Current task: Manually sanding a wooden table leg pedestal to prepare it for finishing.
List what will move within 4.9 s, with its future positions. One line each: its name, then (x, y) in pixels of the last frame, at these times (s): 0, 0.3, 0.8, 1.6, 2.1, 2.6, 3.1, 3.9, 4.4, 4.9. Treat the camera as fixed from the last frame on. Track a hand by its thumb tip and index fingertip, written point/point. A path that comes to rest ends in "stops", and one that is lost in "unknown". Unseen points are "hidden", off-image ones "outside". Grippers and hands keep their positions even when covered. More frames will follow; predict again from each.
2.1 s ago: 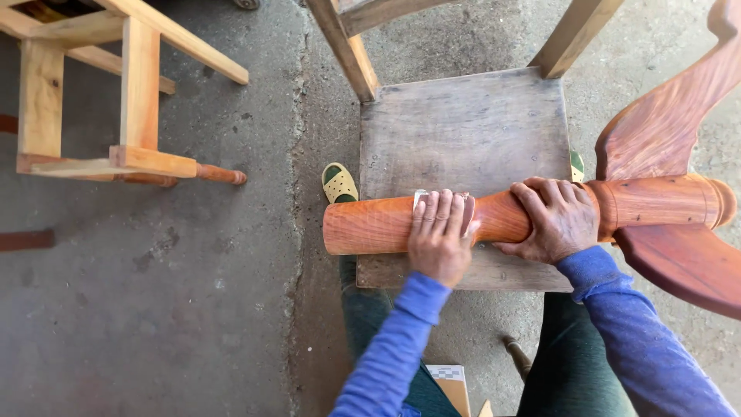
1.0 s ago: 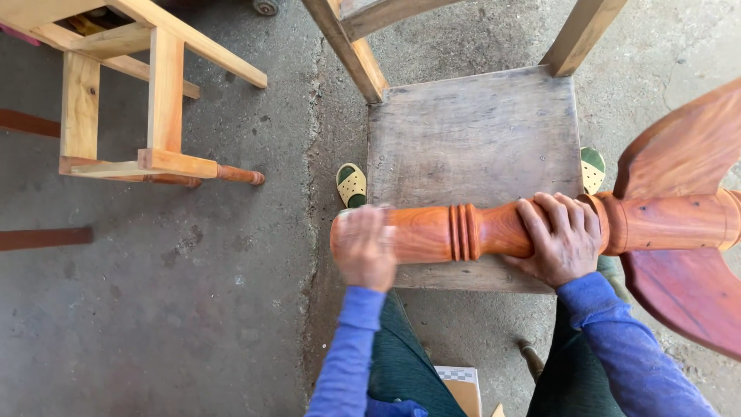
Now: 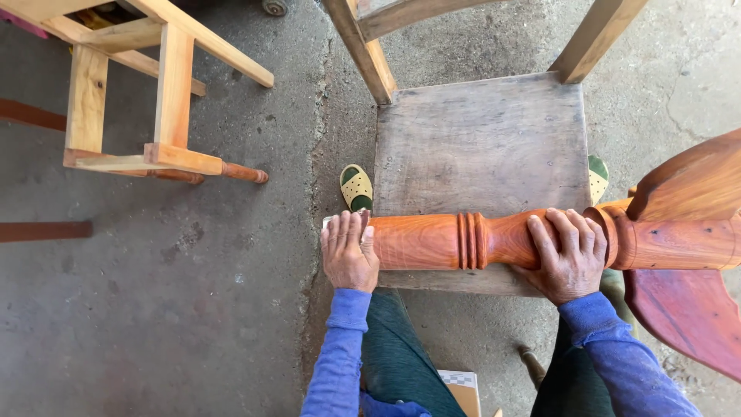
turned wooden table pedestal with three curved feet: (588, 237) (585, 236) (591, 234) (592, 215) (592, 201) (594, 190) (582, 180) (596, 198) (591, 214) (570, 202)
folded piece of sandpaper: (346, 226) (417, 225) (392, 223) (361, 206) (357, 188) (473, 185) (475, 188) (373, 209) (397, 213) (407, 220)
left hand: (389, 225)/(378, 211) (455, 234)/(442, 217) (423, 228)/(415, 214) (389, 216)/(380, 194) (389, 196)/(376, 176) (502, 192)/(487, 172) (510, 210)/(497, 186) (419, 215)/(404, 196) (419, 224)/(405, 205) (418, 230)/(405, 214)
right hand: (514, 258)/(533, 217) (514, 259)/(531, 213) (516, 258)/(532, 213) (517, 245)/(529, 185) (507, 231)/(525, 175) (512, 222)/(524, 167) (516, 219)/(520, 172) (530, 190)/(536, 178) (657, 337)/(646, 321) outside

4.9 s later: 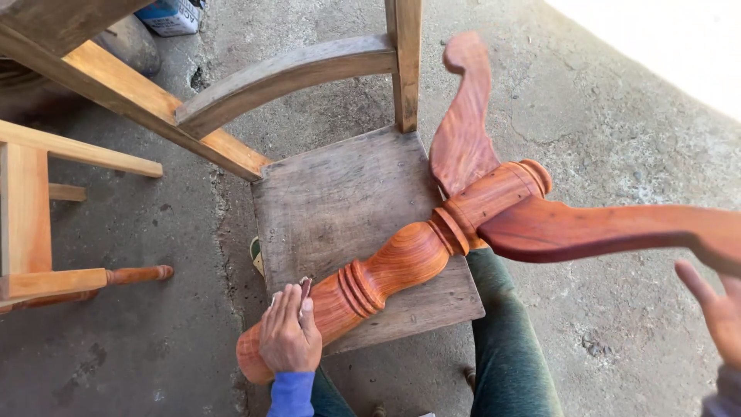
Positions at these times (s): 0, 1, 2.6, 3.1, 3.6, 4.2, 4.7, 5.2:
turned wooden table pedestal with three curved feet: (438, 237) (442, 240) (441, 239) hidden hidden (442, 242) (455, 248) (451, 255)
folded piece of sandpaper: (296, 294) (401, 234) (404, 253) (403, 228) (402, 250) (251, 286) (244, 279) (246, 261)
left hand: (308, 302)/(295, 288) (429, 244)/(412, 222) (432, 268)/(417, 240) (427, 238)/(413, 217) (436, 271)/(420, 242) (280, 302)/(266, 281) (278, 277)/(266, 266) (281, 262)/(271, 250)
right hand: outside/(737, 214) (725, 269)/(701, 252) (734, 293)/(708, 273) unknown

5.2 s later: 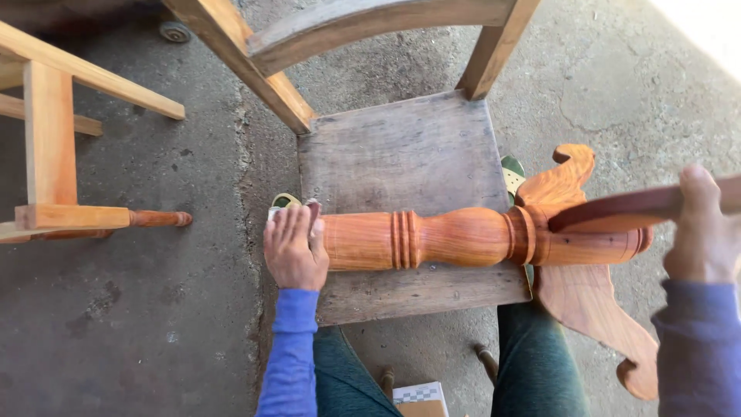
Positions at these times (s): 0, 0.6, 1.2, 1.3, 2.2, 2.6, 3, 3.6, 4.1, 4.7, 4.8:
turned wooden table pedestal with three curved feet: (509, 235) (506, 224) (508, 218) (512, 216) (508, 212) (504, 211) (506, 213) (508, 214) (507, 224) (499, 203) (502, 202)
folded piece of sandpaper: (294, 217) (311, 210) (351, 225) (403, 223) (398, 223) (357, 231) (401, 238) (402, 211) (306, 256) (332, 251) (379, 243)
left hand: (330, 223)/(319, 208) (339, 221)/(324, 205) (374, 234)/(363, 217) (417, 241)/(406, 219) (409, 237)/(395, 215) (375, 232)/(364, 217) (426, 252)/(411, 228) (425, 220)/(407, 201) (345, 251)/(327, 236) (366, 248)/(350, 239) (398, 249)/(379, 233)
right hand: (695, 173)/(698, 180) (649, 120)/(701, 106) (598, 98)/(586, 107) (593, 93)/(587, 105) (579, 105)/(627, 97) (579, 104)/(644, 85) (577, 108)/(642, 90) (570, 107)/(627, 96) (432, 266)/(437, 200) stops

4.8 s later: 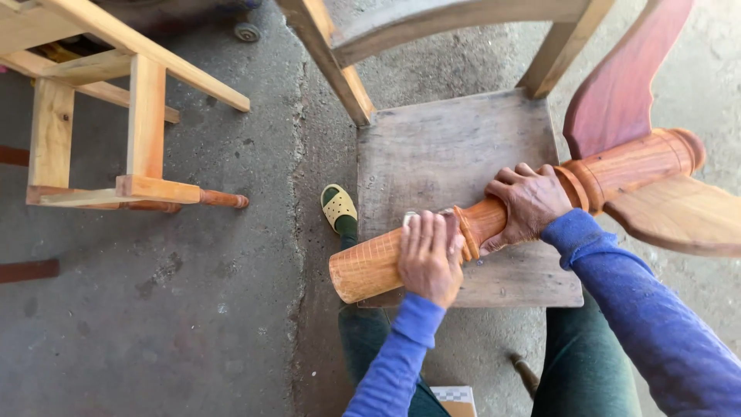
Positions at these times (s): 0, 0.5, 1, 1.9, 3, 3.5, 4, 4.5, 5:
turned wooden table pedestal with three curved feet: (558, 195) (551, 198) (550, 189) stops
folded piece of sandpaper: (431, 227) (433, 221) (383, 256) (371, 259) (378, 276) (372, 279) (380, 255) (398, 248) (366, 263)
left hand: (448, 233)/(431, 218) (456, 221)/(434, 207) (409, 257)/(396, 243) (399, 264)/(392, 246) (411, 281)/(396, 261) (410, 285)/(389, 260) (410, 263)/(392, 239) (427, 262)/(411, 236) (400, 266)/(384, 245)
right hand: (485, 255)/(491, 194) (487, 259)/(481, 198) (500, 236)/(481, 205) (494, 236)/(479, 203) stops

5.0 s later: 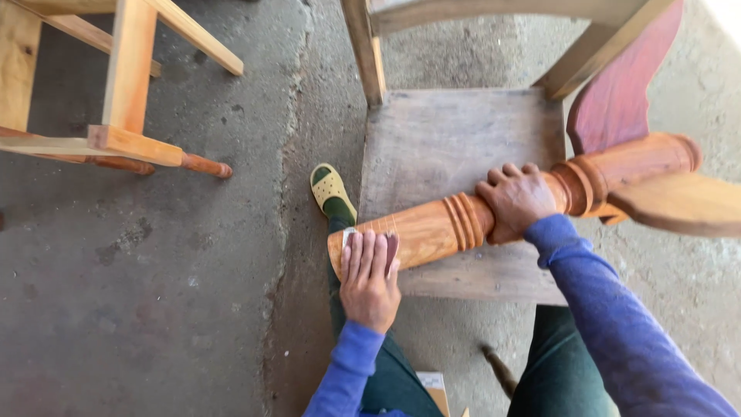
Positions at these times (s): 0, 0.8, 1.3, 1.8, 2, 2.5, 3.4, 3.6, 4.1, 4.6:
turned wooden table pedestal with three curved feet: (558, 191) (561, 190) (561, 192) (565, 201) (563, 196) (563, 199) (560, 214) (558, 209) stops
folded piece of sandpaper: (370, 248) (367, 250) (343, 248) (355, 248) (364, 244) (437, 239) (428, 225) (430, 222) (438, 222) (438, 226)
left hand: (404, 255)/(391, 232) (386, 256)/(373, 235) (361, 256)/(346, 238) (372, 252)/(359, 238) (386, 247)/(376, 230) (462, 253)/(448, 225) (449, 220)/(434, 208) (449, 233)/(439, 210) (451, 243)/(443, 215) (450, 247)/(443, 222)
right hand: (495, 235)/(486, 197) (499, 239)/(488, 200) (496, 240)/(485, 202) (501, 239)/(487, 204) (504, 238)/(489, 200) (498, 242)/(489, 208) (494, 242)/(479, 212) stops

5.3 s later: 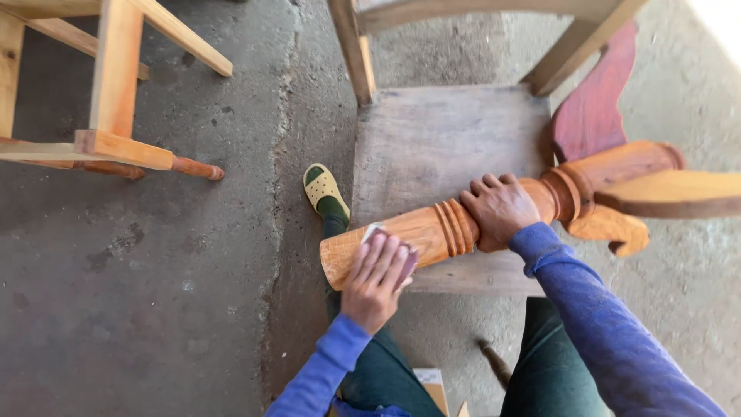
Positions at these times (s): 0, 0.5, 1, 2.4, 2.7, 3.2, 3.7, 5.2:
turned wooden table pedestal with three curved feet: (544, 198) (544, 201) (547, 206) (552, 206) (551, 208) (553, 207) (553, 213) (553, 202)
folded piece of sandpaper: (390, 248) (420, 224) (428, 222) (435, 223) (442, 224) (442, 213) (441, 220) (417, 258)
left hand: (414, 275)/(406, 246) (449, 240)/(433, 214) (456, 226)/(439, 208) (465, 228)/(448, 209) (471, 232)/(454, 209) (473, 219)/(452, 200) (473, 228)/(456, 205) (441, 267)/(429, 242)

